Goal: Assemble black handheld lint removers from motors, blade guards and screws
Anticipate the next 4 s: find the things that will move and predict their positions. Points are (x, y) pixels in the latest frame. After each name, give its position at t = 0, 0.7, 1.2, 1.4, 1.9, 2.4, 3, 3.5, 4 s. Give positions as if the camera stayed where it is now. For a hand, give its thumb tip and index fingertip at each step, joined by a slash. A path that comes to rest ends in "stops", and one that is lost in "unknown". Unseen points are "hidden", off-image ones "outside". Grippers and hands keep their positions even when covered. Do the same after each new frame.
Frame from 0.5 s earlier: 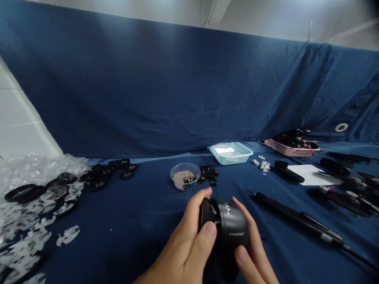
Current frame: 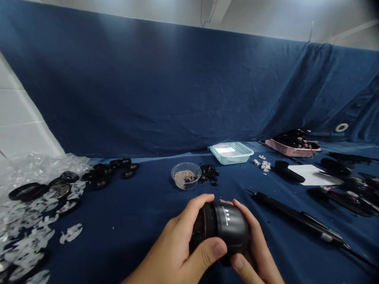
black lint remover body with white blade rotor: (231, 233) (220, 245) (230, 240) (223, 252) (224, 243) (211, 253) (227, 253) (226, 256) (221, 249)
round perforated metal blade guard: (205, 225) (197, 233) (207, 227) (200, 238) (201, 232) (189, 247) (199, 246) (204, 246) (202, 231)
left hand: (230, 239)/(217, 199) (198, 202)/(210, 208) (211, 227)/(211, 201) (209, 224)/(213, 237) (204, 220)/(205, 211) (198, 226)/(201, 238) (209, 277)/(202, 213) (206, 271)/(218, 228) (201, 272)/(205, 201)
right hand: (234, 253)/(235, 204) (221, 266)/(227, 233) (227, 263)/(234, 219) (234, 259)/(225, 255) (221, 273)/(227, 228) (221, 279)/(209, 264) outside/(231, 226) (239, 274)/(221, 217) (227, 257)/(217, 211)

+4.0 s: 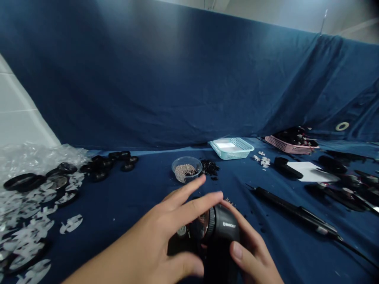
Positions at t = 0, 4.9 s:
right hand: (232, 249)/(220, 204) (220, 218)/(218, 210)

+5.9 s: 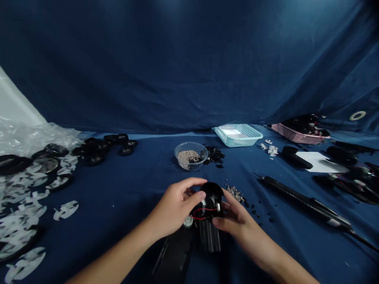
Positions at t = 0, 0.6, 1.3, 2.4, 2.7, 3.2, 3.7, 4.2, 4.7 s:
black lint remover housing with red wires: (210, 215) (209, 216) (208, 219) (208, 223) (204, 226) (206, 230) (209, 230) (210, 231) (209, 222)
left hand: (205, 193)/(209, 182) (193, 227)/(204, 228) (196, 231)/(205, 232) (197, 231)/(207, 238) (194, 229)/(204, 243) (197, 227)/(205, 236) (198, 228)/(211, 230) (201, 234)/(210, 233) (187, 220)/(194, 214)
right hand: (213, 214)/(212, 187) (212, 225)/(215, 187) (211, 233)/(215, 192) (211, 238)/(213, 197) (208, 243)/(208, 200) (209, 241)/(210, 199) (214, 232)/(212, 197) (214, 230)/(211, 196) (211, 221)/(210, 196)

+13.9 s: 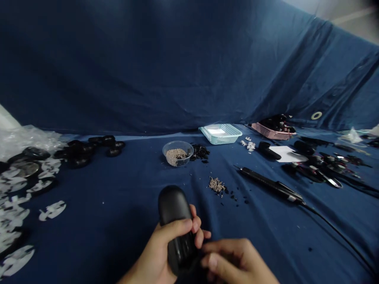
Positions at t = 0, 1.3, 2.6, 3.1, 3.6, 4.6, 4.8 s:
black lint remover housing with red wires: (177, 227) (166, 215) hidden hidden hidden (226, 178) (222, 181)
black electric screwdriver: (273, 185) (273, 185) (273, 185) (273, 185) (268, 180) (250, 193) (249, 192)
left hand: (190, 219)/(196, 213) (169, 231)/(182, 202) unknown

